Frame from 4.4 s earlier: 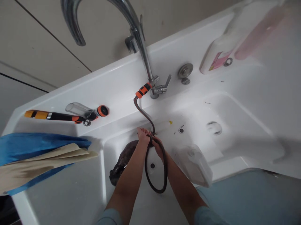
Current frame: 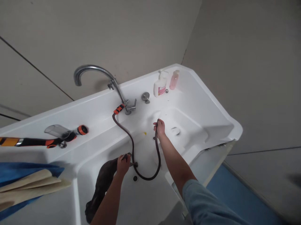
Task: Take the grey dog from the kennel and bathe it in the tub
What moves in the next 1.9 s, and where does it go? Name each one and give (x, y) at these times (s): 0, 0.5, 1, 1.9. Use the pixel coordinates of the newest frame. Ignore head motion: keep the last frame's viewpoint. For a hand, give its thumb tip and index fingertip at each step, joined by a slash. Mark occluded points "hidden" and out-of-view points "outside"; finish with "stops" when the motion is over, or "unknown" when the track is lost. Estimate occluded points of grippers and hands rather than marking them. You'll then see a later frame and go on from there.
right hand: (157, 120)/(158, 120) (163, 111)/(163, 110) (159, 123)/(160, 123) unknown

